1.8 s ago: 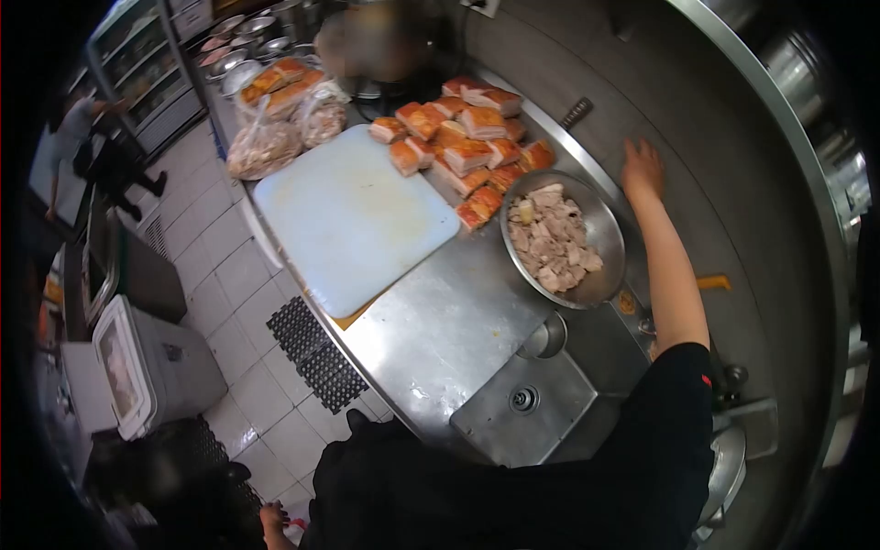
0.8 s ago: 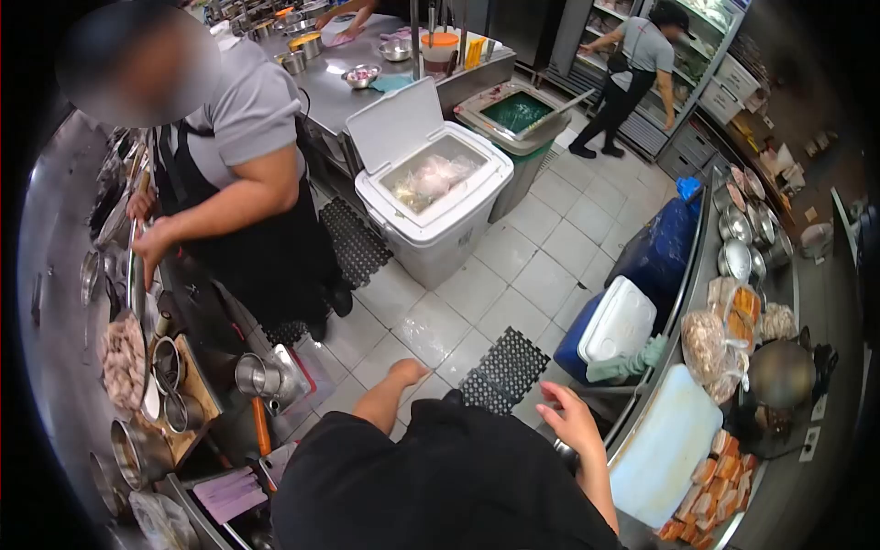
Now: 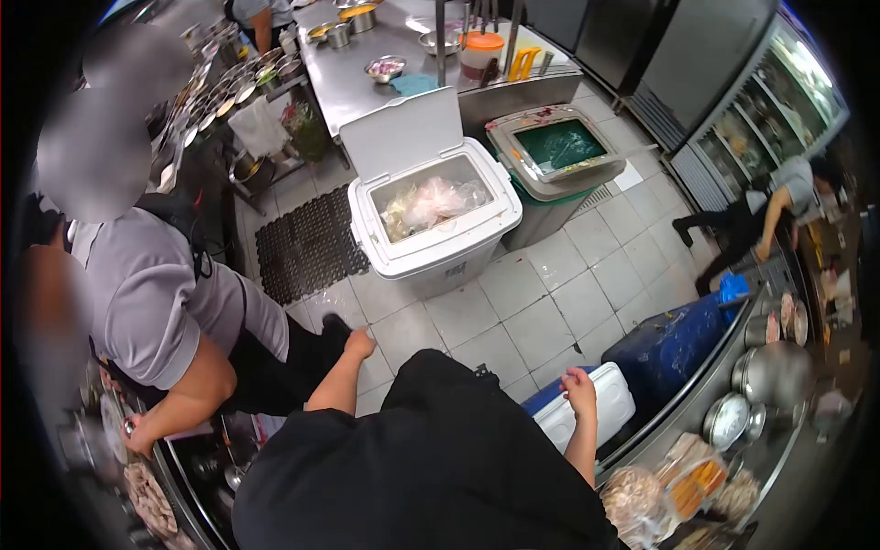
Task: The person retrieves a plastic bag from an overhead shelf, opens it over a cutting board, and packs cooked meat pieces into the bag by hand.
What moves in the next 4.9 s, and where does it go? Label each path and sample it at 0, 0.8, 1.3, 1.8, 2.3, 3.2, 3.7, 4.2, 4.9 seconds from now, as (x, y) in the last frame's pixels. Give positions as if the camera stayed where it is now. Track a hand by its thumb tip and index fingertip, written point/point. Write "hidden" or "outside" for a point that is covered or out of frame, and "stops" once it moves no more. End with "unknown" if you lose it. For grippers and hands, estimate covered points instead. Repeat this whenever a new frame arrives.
left hand: (373, 338)/(367, 325) (371, 244)/(372, 249) (436, 164)/(436, 165) (547, 225)/(551, 222) (550, 345)/(548, 340) (596, 389)/(595, 384) unknown
right hand: (564, 375)/(567, 368) (582, 333)/(581, 337) (545, 344)/(546, 348) (477, 433)/(466, 434) (503, 479)/(500, 477) unknown

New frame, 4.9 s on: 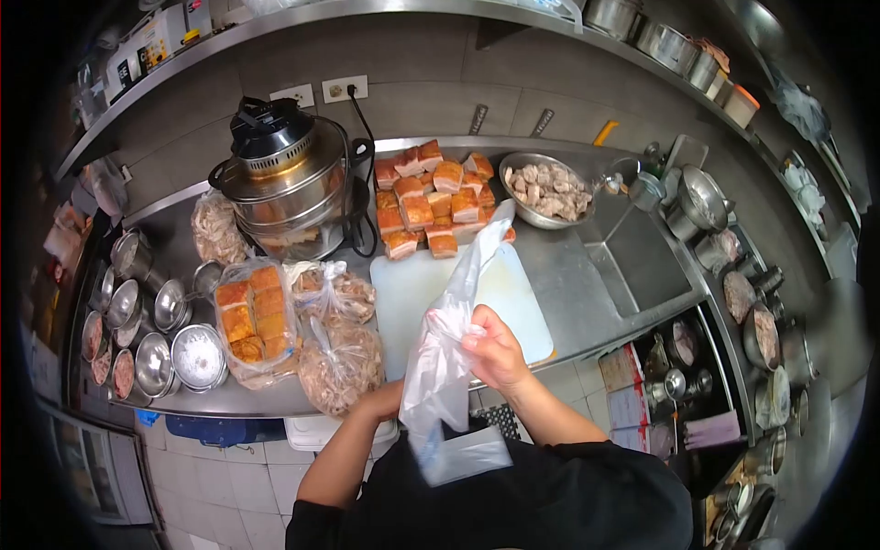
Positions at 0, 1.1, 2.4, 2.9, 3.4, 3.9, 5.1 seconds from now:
clear plastic bag with blue print: (443, 360) (471, 334) (495, 367) (426, 361) (388, 370) (476, 380) (574, 342)
crumpled translucent plastic bag: (451, 337) (513, 334) (563, 242) (592, 284) (546, 272) (467, 311) outside
left hand: (426, 367)/(443, 369) (461, 346)/(461, 330) (456, 356)/(460, 336) (396, 350)/(397, 340) (353, 356)/(357, 342) (458, 322)/(451, 299) outside
right hand: (466, 334)/(470, 330) (521, 346)/(521, 349) (514, 385)/(508, 384) (565, 271)/(593, 264) (555, 284)/(551, 277) (465, 329)/(464, 301) (609, 304)/(604, 296)

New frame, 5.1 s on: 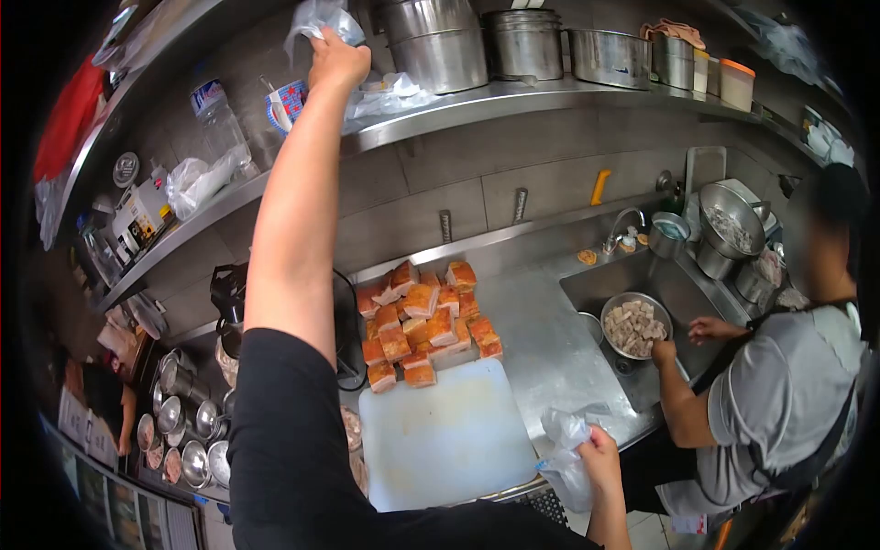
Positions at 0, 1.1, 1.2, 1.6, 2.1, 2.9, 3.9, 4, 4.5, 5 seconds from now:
clear plastic bag with blue print: (568, 458) (575, 458) (582, 463) (583, 460) (595, 474) (605, 452) (585, 417) (577, 416) (525, 451) (512, 473)
crumpled translucent plastic bag: (322, 25) (382, 69) (378, 65) (387, 59) (360, 51) (388, 72) (387, 81) (387, 81) hidden hidden
left hand: (360, 40)/(319, 23) (387, 70)/(385, 61) (379, 54)/(371, 53) (357, 14)/(352, 8) (383, 81)/(367, 45) (388, 70)/(388, 67) (482, 328)/(481, 327) (528, 395)/(527, 386) (491, 414)/(497, 420) (473, 429)/(478, 408)
right hand: (575, 439)/(572, 427) (583, 446)/(581, 434) (589, 448)/(587, 436) (593, 445)/(590, 433) (601, 460)/(600, 446) (616, 452)/(617, 438) (597, 401)/(613, 390) (589, 396)/(611, 382) (562, 438)/(580, 408) (528, 469)/(510, 430)

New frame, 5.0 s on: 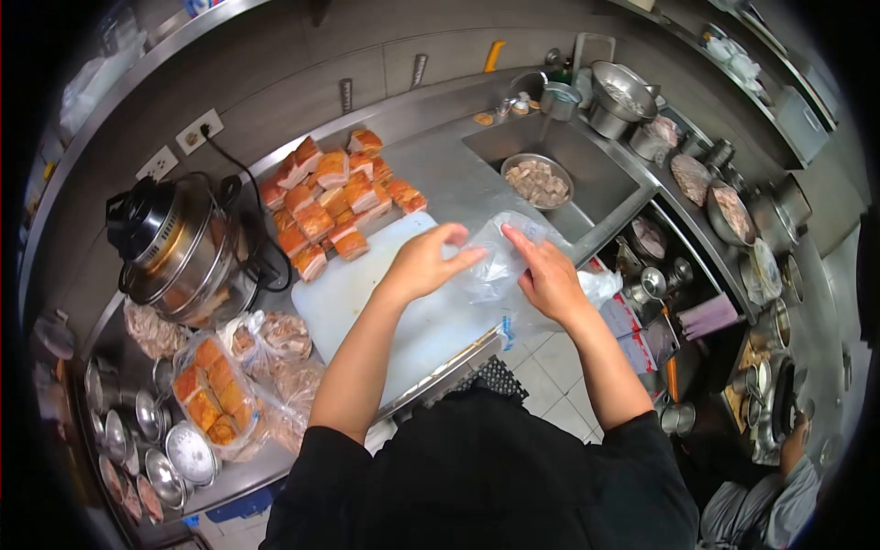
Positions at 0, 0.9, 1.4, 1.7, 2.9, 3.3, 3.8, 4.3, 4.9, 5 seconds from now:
clear plastic bag with blue print: (520, 275) (471, 262) (414, 284) (412, 291) (355, 303) (423, 251) (469, 211) (445, 223) (419, 314) (398, 326)
left hand: (468, 234)/(459, 218) (398, 278)/(397, 296) (406, 288)/(407, 289) (409, 297)/(403, 314) (277, 243)/(280, 244) (347, 307)/(336, 278) (457, 261)/(395, 235) (363, 232)/(365, 224) (344, 348)/(336, 347) (301, 331)/(297, 333)
right hand: (530, 269)/(507, 223) (487, 252)/(499, 256) (462, 276)/(476, 278) (438, 288)/(451, 288) (441, 270)/(448, 233) (502, 161)/(490, 141) (507, 175)/(509, 159) (527, 240)/(523, 222) (517, 242)/(512, 234) (509, 278)/(492, 267)

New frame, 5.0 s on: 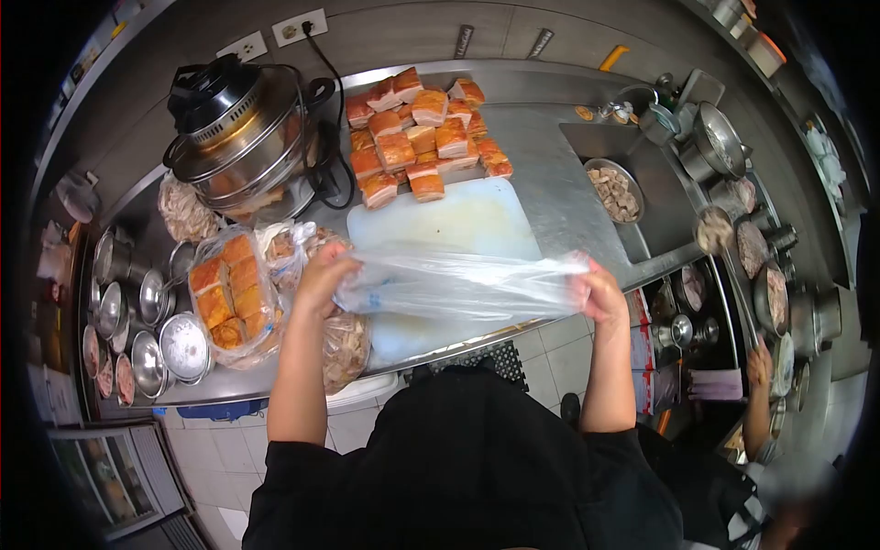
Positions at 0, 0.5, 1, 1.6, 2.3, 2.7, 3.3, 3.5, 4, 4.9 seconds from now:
clear plastic bag with blue print: (461, 285) (448, 271) (446, 265) (455, 277) (449, 273) (450, 273) (447, 273) (447, 267) (452, 269) (444, 274)
roast pork belly piece: (429, 107) (429, 107) (429, 107) (429, 107) (429, 107) (429, 107) (429, 107) (429, 107) (433, 101) (406, 192)
left hand: (355, 257)/(350, 258) (366, 246)/(361, 249) (406, 233)/(394, 210) (411, 265)/(414, 255) (404, 274)/(397, 264) (412, 292)/(406, 274) (419, 284)/(412, 272) (458, 279)/(446, 264) (441, 100)/(424, 88) (415, 180)/(397, 159)
right hand: (582, 277)/(569, 260) (551, 255)/(549, 251) (522, 252)/(519, 250) (534, 237)/(541, 223) (430, 277)/(435, 259) (436, 274)/(440, 257) (449, 294)/(452, 272) stops

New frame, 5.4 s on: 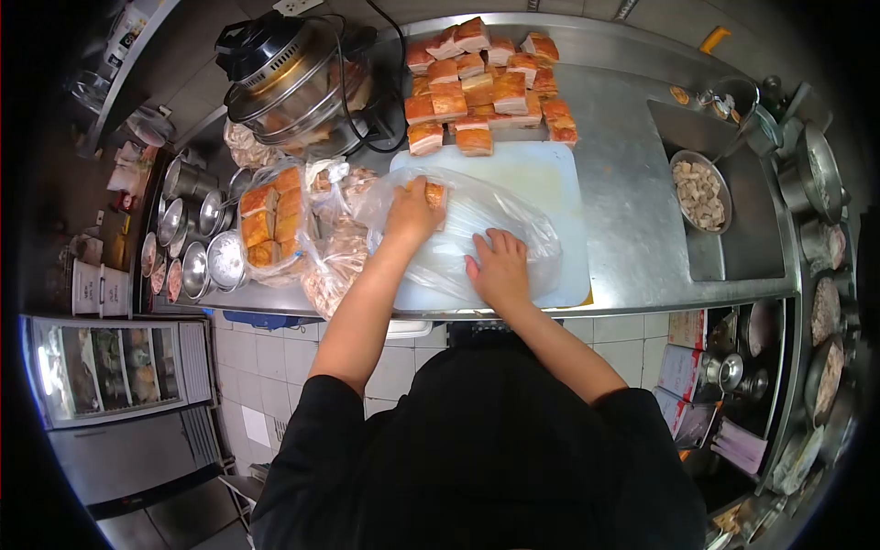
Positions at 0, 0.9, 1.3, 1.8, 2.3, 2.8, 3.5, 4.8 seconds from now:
clear plastic bag with blue print: (465, 234) (473, 233) (475, 237) (484, 232) (479, 231) (480, 253) (483, 243) (475, 248)
roast pork belly piece: (448, 100) (448, 100) (448, 100) (451, 97) (446, 102) (481, 197) (464, 223) (461, 211)
left hand: (439, 206)/(421, 175) (443, 214)/(425, 176) (449, 212)/(421, 180) (451, 100)/(445, 78) (444, 113)/(437, 76) (463, 222)/(487, 164) (453, 236)/(467, 197) (429, 294)/(433, 277)
right hand: (472, 257)/(480, 235) (489, 245)/(506, 221) (491, 240)/(509, 215) (496, 240)/(514, 217) (495, 239)/(512, 216) (522, 227)/(522, 219) (527, 226)/(523, 221) (500, 312)/(491, 296)

